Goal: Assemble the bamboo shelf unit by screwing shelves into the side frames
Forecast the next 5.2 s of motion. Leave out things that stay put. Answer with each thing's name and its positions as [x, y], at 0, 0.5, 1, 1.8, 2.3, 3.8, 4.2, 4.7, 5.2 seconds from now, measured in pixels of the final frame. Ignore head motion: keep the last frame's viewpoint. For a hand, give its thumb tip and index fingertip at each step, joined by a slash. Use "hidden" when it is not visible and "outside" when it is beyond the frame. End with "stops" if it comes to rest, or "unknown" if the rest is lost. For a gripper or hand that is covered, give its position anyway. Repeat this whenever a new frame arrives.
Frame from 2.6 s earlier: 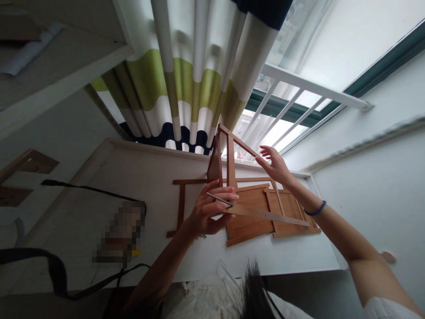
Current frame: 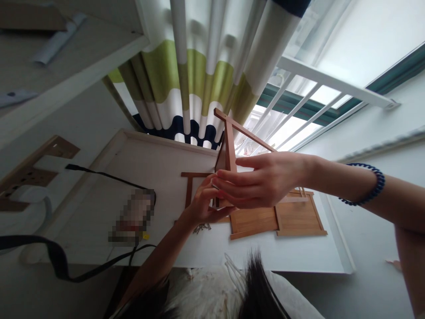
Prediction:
bamboo ladder-style side frame: [272, 154] [274, 154] [280, 167] [283, 169] [284, 172] [329, 168] [332, 168] [327, 166] [325, 166]
bamboo shelf panel: [220, 161] [222, 164] [224, 164] [226, 164] [228, 162] [220, 155] [214, 155] [213, 160] [212, 163]
metal hex key: [216, 198] [235, 198] [252, 209] [230, 209] [231, 208] [221, 202] [218, 210] [204, 206] [201, 210]
left hand: [231, 209]/[222, 196] [236, 209]/[226, 198] [238, 210]/[229, 198] [239, 216]/[236, 197] [242, 211]/[236, 200] [229, 198]/[238, 177] [227, 202]/[236, 183] [221, 202]/[222, 182] [211, 226]/[198, 187]
right hand: [239, 199]/[222, 194] [240, 198]/[251, 192] [248, 203]/[246, 198] [234, 210]/[238, 203] [267, 206]/[264, 199] [279, 203]/[294, 197] [279, 208]/[293, 200] [271, 207]/[283, 198] [270, 207]/[285, 199]

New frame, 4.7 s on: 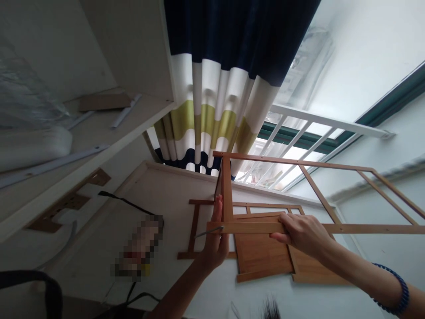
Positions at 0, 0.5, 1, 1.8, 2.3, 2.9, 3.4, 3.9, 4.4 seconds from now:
metal hex key: [209, 231] [206, 233] [210, 228] [218, 212] [224, 216] [235, 217] [235, 243] [222, 241] [226, 225]
left hand: [226, 228]/[226, 207] [214, 249]/[205, 211] [215, 234]/[215, 227] [220, 210]/[220, 193] [226, 211]/[229, 202] [233, 226]/[235, 218] [237, 241]/[235, 212] [222, 242]/[227, 230] [215, 225]/[231, 220]

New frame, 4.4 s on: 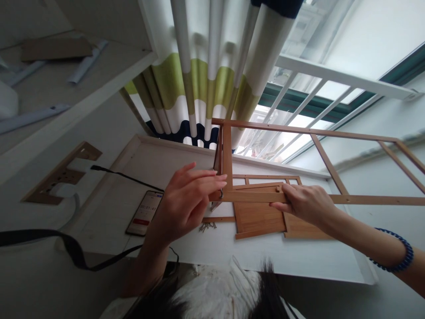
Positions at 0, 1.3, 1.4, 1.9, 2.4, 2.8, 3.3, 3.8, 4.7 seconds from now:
metal hex key: [219, 194] hidden hidden [216, 187] [224, 196] [231, 203] [227, 204] [225, 208] [216, 205]
left hand: [207, 194]/[224, 189] [244, 222]/[242, 217] [236, 226]/[241, 216] [209, 182]/[210, 177] [240, 191]/[242, 176] [249, 214]/[243, 212] [243, 215]/[209, 176] [233, 221]/[224, 184] [213, 213]/[224, 193]

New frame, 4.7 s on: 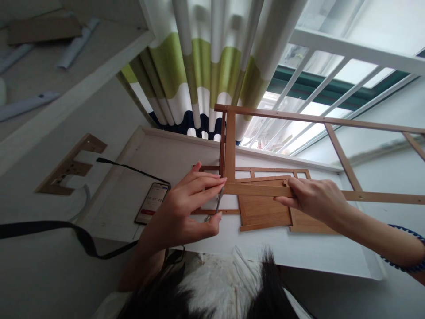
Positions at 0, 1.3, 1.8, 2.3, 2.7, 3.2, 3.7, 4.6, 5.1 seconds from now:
bamboo ladder-style side frame: [343, 158] [346, 159] [344, 156] [343, 156] [342, 155] [342, 154] [343, 154] [351, 153] [350, 162]
metal hex key: [218, 202] [214, 201] [213, 197] [220, 193] [220, 193] [220, 192] [221, 192] [215, 187] [218, 187]
left hand: [215, 209]/[228, 189] [226, 199]/[229, 190] [223, 196]/[229, 190] [219, 194]/[230, 190] [219, 191]/[231, 188] [217, 191]/[231, 189] [217, 190]/[234, 187] [235, 200]/[234, 183] [245, 188]/[238, 192]

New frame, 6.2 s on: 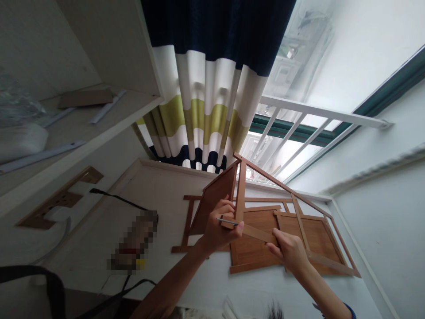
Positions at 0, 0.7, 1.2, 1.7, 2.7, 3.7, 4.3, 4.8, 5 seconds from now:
bamboo ladder-style side frame: [299, 222] [310, 221] [319, 223] [332, 215] [361, 199] [300, 196] [305, 190] [300, 184] [297, 181]
bamboo shelf panel: [212, 199] [228, 194] [241, 190] [241, 190] [242, 190] [214, 188] [213, 189] [211, 192] [209, 188]
metal hex key: [229, 222] [236, 219] [247, 217] [283, 262] hidden hidden hidden hidden hidden
small metal screw: hidden hidden hidden hidden hidden [205, 261] [211, 259] [222, 277] hidden
left hand: [241, 223]/[232, 231] [249, 220]/[246, 225] [250, 214]/[249, 224] unknown
right hand: [266, 243]/[274, 242] [256, 230]/[255, 208] [250, 226]/[244, 218] [292, 267]/[286, 257] [240, 262]/[235, 256] [206, 267]/[209, 260] [210, 267]/[212, 260] [223, 276]/[225, 275] [244, 286]/[241, 287]

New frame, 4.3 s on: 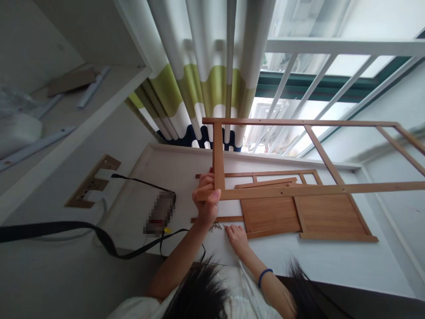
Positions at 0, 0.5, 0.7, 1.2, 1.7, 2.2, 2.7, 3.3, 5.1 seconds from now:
bamboo ladder-style side frame: [324, 155] [318, 148] [314, 145] [316, 156] [298, 152] [279, 147] [304, 102] [283, 109] [223, 116]
bamboo shelf panel: [213, 164] [212, 167] [209, 163] [206, 173] [205, 171] [197, 171] [229, 191] [215, 210] [193, 172]
small metal screw: [225, 227] [236, 241] hidden hidden hidden hidden hidden hidden [195, 141]
left hand: [216, 191]/[217, 199] [226, 200]/[227, 207] [227, 200]/[227, 207] [229, 213]/[227, 219] [206, 207]/[212, 209] [210, 121]/[221, 129] [211, 144]/[217, 148] [179, 177]/[199, 168] [177, 161]/[188, 153]
right hand: [225, 233]/[227, 228] [236, 241]/[238, 240] [254, 250]/[251, 250] [234, 102]/[237, 110] [226, 117]/[230, 122] [227, 111]/[231, 118] [207, 124]/[215, 126] [183, 153]/[192, 150] [189, 133]/[198, 141]

